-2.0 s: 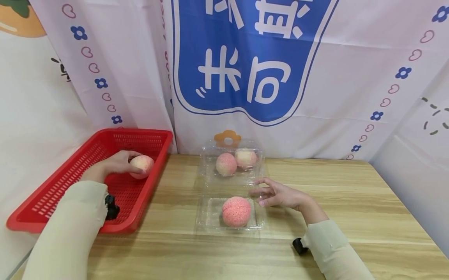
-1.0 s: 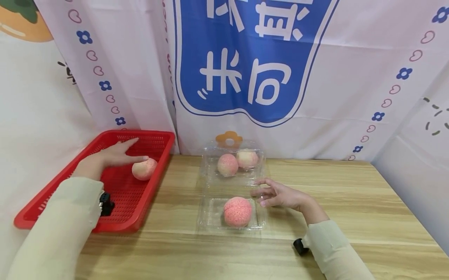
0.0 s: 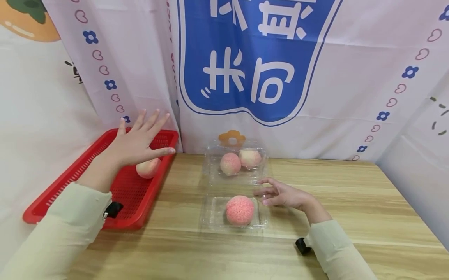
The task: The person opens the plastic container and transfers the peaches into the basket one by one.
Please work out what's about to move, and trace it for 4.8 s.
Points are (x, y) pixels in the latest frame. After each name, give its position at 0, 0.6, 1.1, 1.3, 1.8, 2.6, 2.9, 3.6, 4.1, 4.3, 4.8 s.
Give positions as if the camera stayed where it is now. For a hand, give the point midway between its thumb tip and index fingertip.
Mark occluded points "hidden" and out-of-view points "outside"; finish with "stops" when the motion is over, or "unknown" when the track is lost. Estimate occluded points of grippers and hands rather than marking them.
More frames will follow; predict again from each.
left hand: (165, 132) (184, 142) (202, 164) (210, 172) (231, 191) (242, 205) (242, 206) (238, 209) stops

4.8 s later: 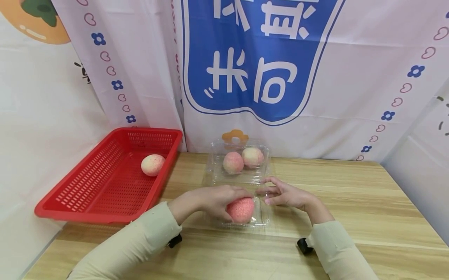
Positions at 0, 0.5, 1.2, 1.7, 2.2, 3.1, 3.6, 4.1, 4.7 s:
bright pink peach: (241, 209) (238, 206) (231, 199) (220, 189) (202, 180) (165, 159) (151, 152) (139, 147) (132, 146)
clear plastic clamshell container: (239, 201) (239, 201) (239, 202) (239, 198) (242, 189) (258, 175) (277, 170) (300, 167) (326, 169)
left hand: (237, 208) (234, 204) (227, 198) (218, 191) (200, 182) (164, 160) (149, 152) (138, 147) (132, 145)
right hand: (256, 192) (256, 192) (255, 191) (255, 188) (260, 183) (276, 176) (296, 175) (320, 175) (346, 181)

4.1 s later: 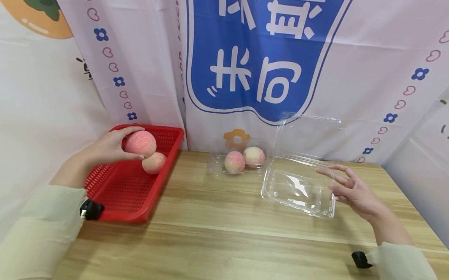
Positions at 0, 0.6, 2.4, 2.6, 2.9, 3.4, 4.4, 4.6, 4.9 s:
bright pink peach: (141, 145) (134, 144) (130, 162) stops
clear plastic clamshell container: (302, 168) (328, 170) (341, 183) (342, 182) (339, 184) (338, 187) (340, 194) stops
left hand: (139, 145) (133, 143) (128, 161) (129, 162) (130, 162) (128, 161) (131, 136) (135, 131) (145, 128)
right hand: (323, 176) (349, 182) (363, 193) (364, 193) (363, 194) (362, 196) (372, 197) (370, 191) (375, 182)

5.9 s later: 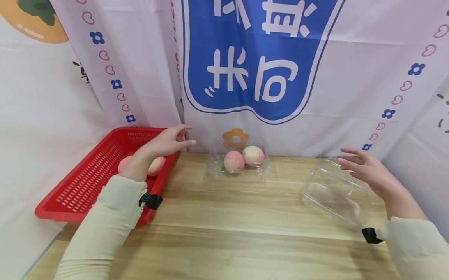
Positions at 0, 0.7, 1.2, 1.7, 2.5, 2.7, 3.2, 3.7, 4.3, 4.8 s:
clear plastic container with two peaches: (239, 159) (239, 159) (239, 159) (239, 159) (239, 159) (240, 160) (244, 158) (249, 161) (252, 172) (253, 175)
left hand: (188, 136) (206, 141) (209, 145) (209, 149) (210, 156) (211, 156) (216, 155) (219, 158) (221, 168) (221, 172)
right hand: (332, 154) (287, 139) (267, 147) (260, 150) (255, 157) (256, 158) (262, 158) (268, 161) (270, 172) (270, 176)

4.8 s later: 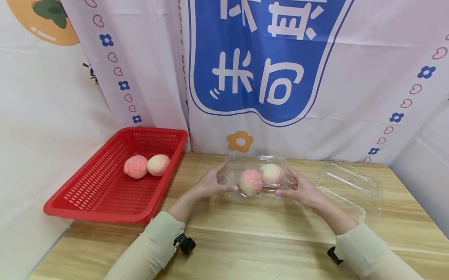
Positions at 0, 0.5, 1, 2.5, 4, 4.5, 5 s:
left hand: (225, 173) (225, 176) (224, 174) (217, 168) (220, 176) stops
right hand: (275, 178) (276, 181) (277, 180) (225, 178) (224, 184) stops

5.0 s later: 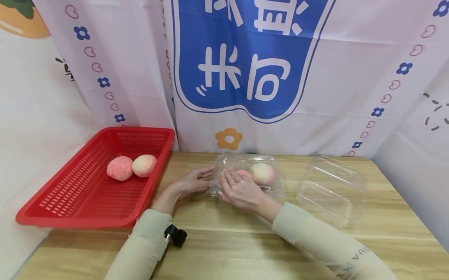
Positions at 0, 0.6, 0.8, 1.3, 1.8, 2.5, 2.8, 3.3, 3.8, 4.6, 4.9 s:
right hand: (214, 184) (214, 184) (213, 186) (215, 183) (215, 183) (215, 183) (213, 182) (210, 182) (209, 182) (263, 172) (266, 181)

